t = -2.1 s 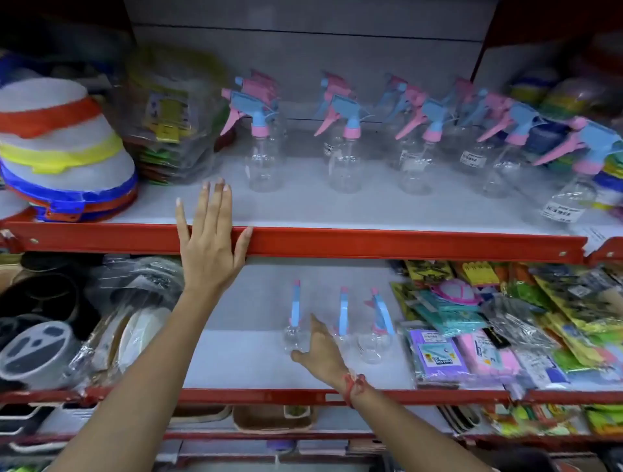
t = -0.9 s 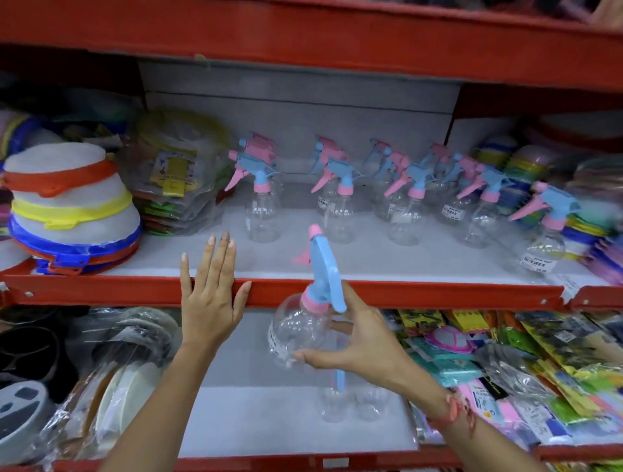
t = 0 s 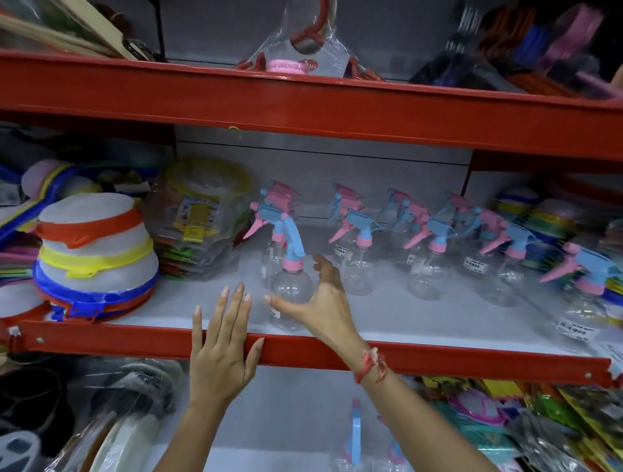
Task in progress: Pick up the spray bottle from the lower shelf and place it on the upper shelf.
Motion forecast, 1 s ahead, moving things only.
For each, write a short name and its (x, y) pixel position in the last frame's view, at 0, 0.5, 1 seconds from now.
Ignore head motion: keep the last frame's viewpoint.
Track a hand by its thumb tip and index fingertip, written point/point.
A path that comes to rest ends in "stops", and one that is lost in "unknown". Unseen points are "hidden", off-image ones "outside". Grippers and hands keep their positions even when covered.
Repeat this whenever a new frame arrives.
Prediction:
right hand: (267, 300)/(312, 257) (276, 300)/(305, 272) (287, 296)/(305, 254)

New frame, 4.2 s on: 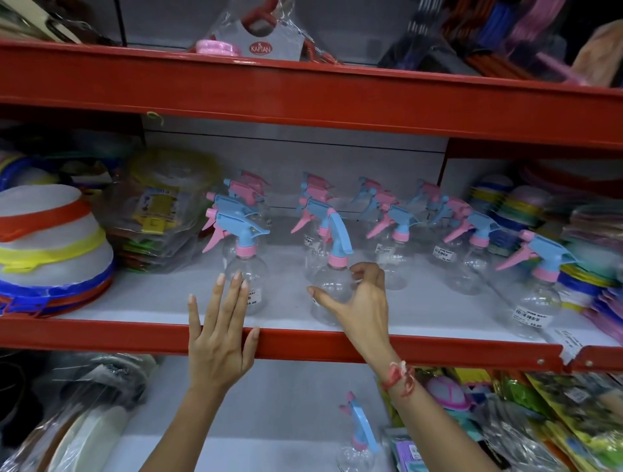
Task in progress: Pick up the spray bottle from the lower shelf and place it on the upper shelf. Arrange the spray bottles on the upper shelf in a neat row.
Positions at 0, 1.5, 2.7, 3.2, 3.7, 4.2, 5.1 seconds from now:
clear spray bottle with blue and pink trigger: (358, 443) (358, 443) (426, 360) (440, 277) stops
left hand: (255, 315)/(239, 279) (291, 332)/(280, 295) (290, 333)/(279, 297) (290, 336)/(280, 301) (290, 337)/(278, 302) (290, 336)/(279, 301) (207, 270)/(225, 268)
right hand: (311, 291)/(351, 271) (356, 457)/(381, 411) (401, 408)/(416, 355) (422, 300)/(436, 276) (406, 290)/(457, 285) (428, 293)/(446, 257) (260, 278)/(259, 292)

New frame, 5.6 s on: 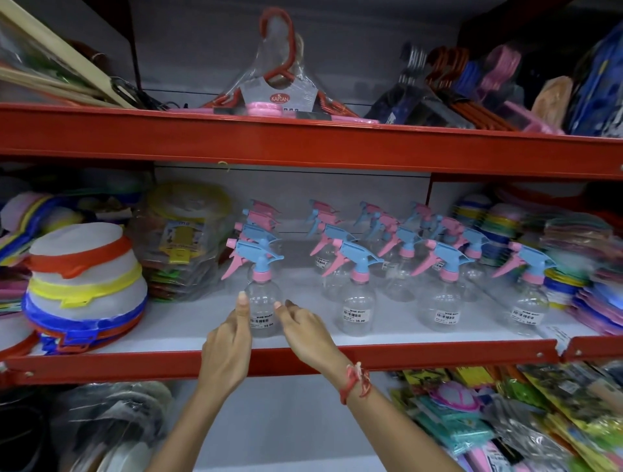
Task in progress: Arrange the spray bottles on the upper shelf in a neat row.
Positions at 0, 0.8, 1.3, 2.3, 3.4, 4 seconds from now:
clear spray bottle with blue and pink trigger: (447, 288) (447, 288) (447, 288) (439, 287) (431, 287) (431, 287)
clear spray bottle with blue and pink trigger: (531, 290) (531, 290) (531, 290) (531, 290) (530, 288) (501, 286)
left hand: (241, 298)/(253, 304) (340, 287)/(355, 315) (327, 288)/(335, 301) (431, 281)/(430, 314) (522, 279)/(522, 308) (509, 286)/(496, 313)
right hand: (278, 300)/(278, 311) (378, 300)/(374, 327) (369, 298)/(368, 327) (458, 295)/(456, 320) (541, 298)/(547, 290) (517, 297)/(519, 285)

